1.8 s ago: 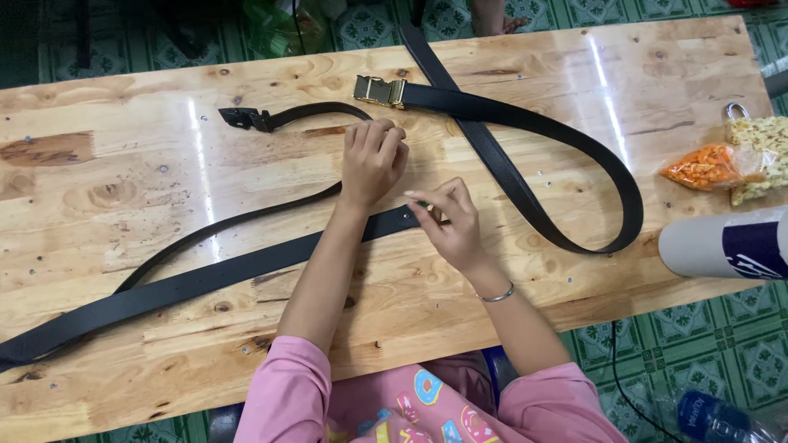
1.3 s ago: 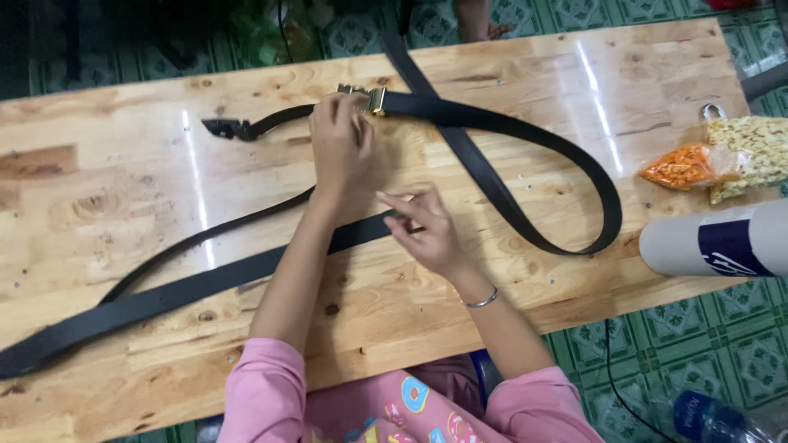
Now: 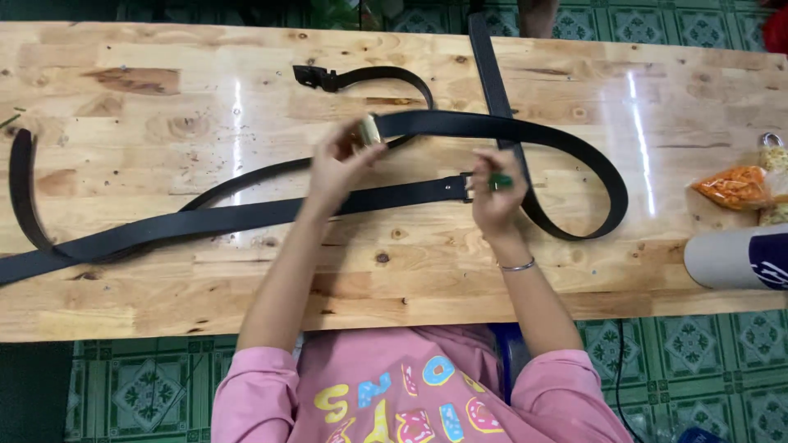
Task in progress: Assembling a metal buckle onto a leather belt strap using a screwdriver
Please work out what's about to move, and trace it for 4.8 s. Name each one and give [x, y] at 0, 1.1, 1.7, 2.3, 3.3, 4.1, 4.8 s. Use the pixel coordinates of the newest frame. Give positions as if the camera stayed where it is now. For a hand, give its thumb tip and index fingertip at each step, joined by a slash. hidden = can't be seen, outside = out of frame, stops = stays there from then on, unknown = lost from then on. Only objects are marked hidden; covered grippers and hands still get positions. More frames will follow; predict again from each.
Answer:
black leather belt with gold buckle: [523, 130] [555, 108] [555, 115] [537, 115] [545, 116] stops
green-handled screwdriver: [497, 182] [469, 172] [420, 150] [392, 109] [386, 127] [382, 141] [379, 147]
left hand: [386, 151]/[368, 122] [424, 199]/[421, 191] [416, 199]/[410, 179] [409, 194]/[389, 169] stops
right hand: [482, 164]/[475, 154] [476, 153]/[475, 138] [402, 153]/[391, 116] [382, 105]/[381, 76] [377, 109]/[367, 99] [371, 126]/[355, 118] [368, 128]/[353, 126]

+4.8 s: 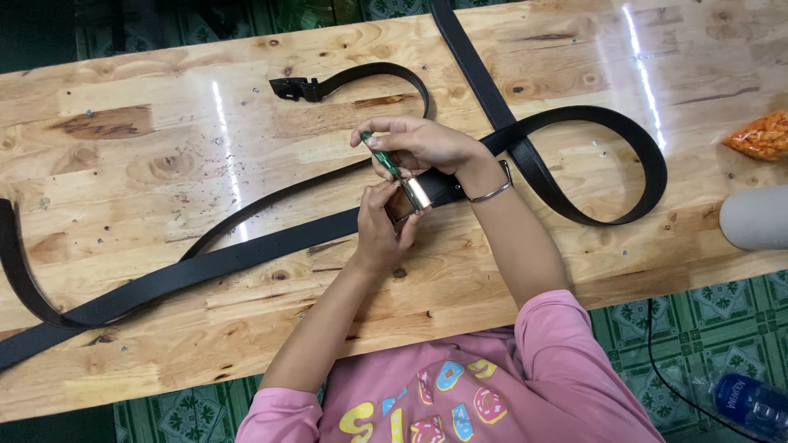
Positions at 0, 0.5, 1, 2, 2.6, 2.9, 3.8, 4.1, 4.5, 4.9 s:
green-handled screwdriver: [385, 160] [387, 152] [402, 150] [402, 162] [448, 136] [451, 144] [447, 157] [440, 168] [439, 168] [435, 175]
right hand: [371, 141]/[354, 141] [373, 146]/[356, 125] [387, 143]/[379, 123] [380, 137]/[373, 139] [418, 160]/[409, 135] [432, 178]/[416, 151] [429, 202]/[420, 184] [420, 205]/[416, 203] stops

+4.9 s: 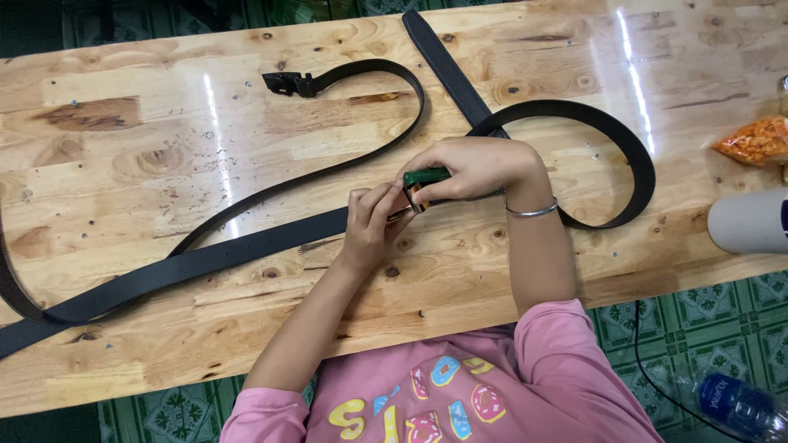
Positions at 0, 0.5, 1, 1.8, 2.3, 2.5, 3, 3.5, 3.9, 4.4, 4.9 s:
black leather belt with gold buckle: [566, 108] [566, 109] [565, 106] [589, 120] [620, 131] [609, 140] [555, 122] [550, 120] [546, 120] [541, 119] [533, 114]
green-handled screwdriver: [430, 176] [428, 181] [422, 176] [514, 153] [614, 278] [627, 305] [532, 282] [496, 262] [489, 263] [470, 261] [503, 269]
left hand: [415, 208]/[400, 185] [415, 215]/[398, 192] [415, 211]/[398, 188] [400, 199]/[375, 169] [426, 193]/[381, 116] [450, 243]/[409, 172] [405, 223]/[372, 146] [403, 212]/[369, 137] [409, 215]/[375, 141] [400, 209]/[358, 138] [411, 210]/[364, 141]
right hand: [412, 203]/[407, 200] [411, 205]/[398, 208] [401, 198]/[393, 205] [489, 172]/[474, 154] [671, 341]/[623, 299] [636, 337]/[625, 320] [551, 324]/[524, 302] [542, 337]/[496, 309] [536, 344]/[483, 313] [511, 337]/[463, 312] [508, 286]/[482, 253]

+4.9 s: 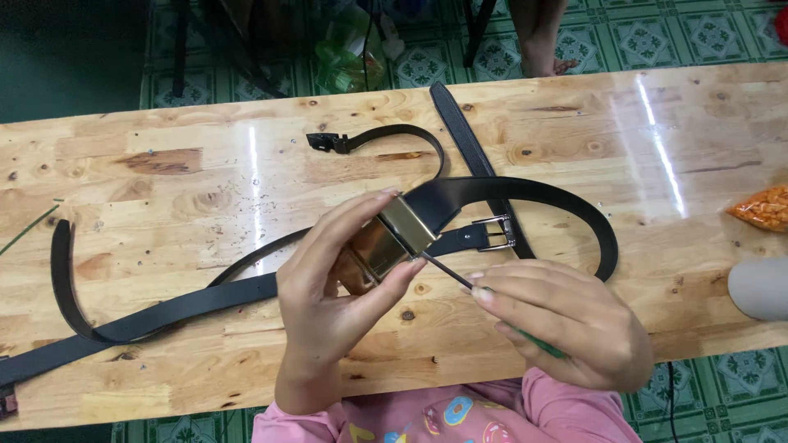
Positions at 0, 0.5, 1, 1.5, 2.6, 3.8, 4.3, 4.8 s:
black leather belt with gold buckle: [520, 188] [513, 187] [515, 182] [535, 185] [554, 185] [554, 182] [548, 181] [544, 181]
green-handled screwdriver: [499, 314] [475, 307] [468, 332] [467, 342] [479, 353] [478, 347] [472, 344] [469, 338]
left hand: [421, 259]/[386, 203] [430, 277]/[400, 214] [431, 301]/[411, 239] [443, 321]/[408, 243] [445, 302]/[397, 233] [441, 295]/[401, 238] [432, 293]/[394, 242] [426, 289]/[395, 233]
right hand: [504, 330]/[480, 299] [494, 334]/[439, 318] [461, 406]/[429, 358] [493, 425]/[451, 371] [523, 434]/[475, 412] [513, 424]/[466, 396] [505, 421]/[458, 388] [494, 403]/[454, 376]

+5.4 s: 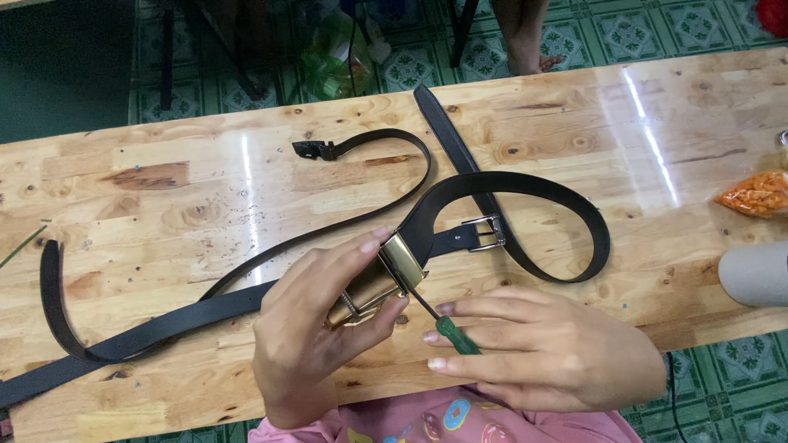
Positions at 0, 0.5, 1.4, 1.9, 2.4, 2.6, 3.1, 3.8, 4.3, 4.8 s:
black leather belt with gold buckle: [515, 182] [512, 173] [504, 176] [505, 170] [504, 171] [507, 171] [503, 169] [494, 178] stops
green-handled screwdriver: [448, 330] [448, 329] [441, 327] [423, 286] [426, 240] [434, 230] [429, 232] [447, 264] [454, 269] [461, 284]
left hand: [403, 291]/[375, 244] [404, 295]/[373, 258] [406, 290]/[381, 262] [388, 250]/[366, 200] [380, 223]/[360, 173] [393, 224]/[375, 176] [406, 226]/[377, 170] [409, 266]/[380, 196] [414, 273]/[383, 207] [423, 293]/[394, 230]
right hand: [485, 393]/[437, 371] [497, 374]/[437, 363] [483, 373]/[426, 367] [458, 333]/[410, 321] [430, 257]/[423, 230] [440, 245]/[441, 228] [422, 237]/[442, 248] [420, 259]/[427, 277] [425, 263]/[440, 285] [432, 278]/[455, 302]

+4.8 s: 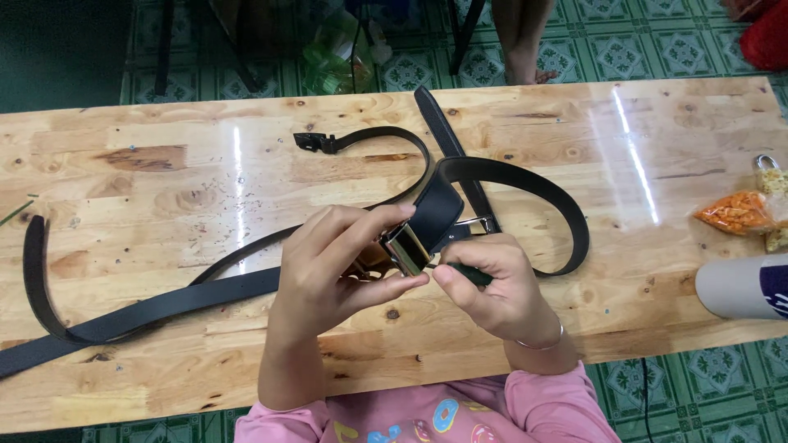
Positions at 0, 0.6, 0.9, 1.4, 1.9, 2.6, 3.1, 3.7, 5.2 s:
black leather belt with gold buckle: [505, 174] [503, 177] [502, 181] [529, 168] [535, 165] [534, 173] [521, 178] [525, 184] [529, 186]
green-handled screwdriver: [464, 272] [466, 275] [466, 277] [580, 374] [609, 394] [457, 255] [452, 253] [456, 293] [504, 220]
left hand: [429, 278]/[406, 214] [426, 300]/[407, 236] [424, 283]/[399, 213] [416, 279]/[393, 206] [417, 275]/[388, 209] [421, 332]/[436, 278] [415, 346]/[436, 295] [432, 371]/[456, 331] [435, 273]/[429, 259]
right hand: [437, 265]/[457, 290] [439, 283]/[466, 303] [440, 279]/[466, 301] [601, 382]/[561, 420] [621, 355]/[558, 409] [431, 335]/[459, 276] [433, 341]/[454, 288] [440, 383]/[444, 312] [447, 256]/[495, 248]

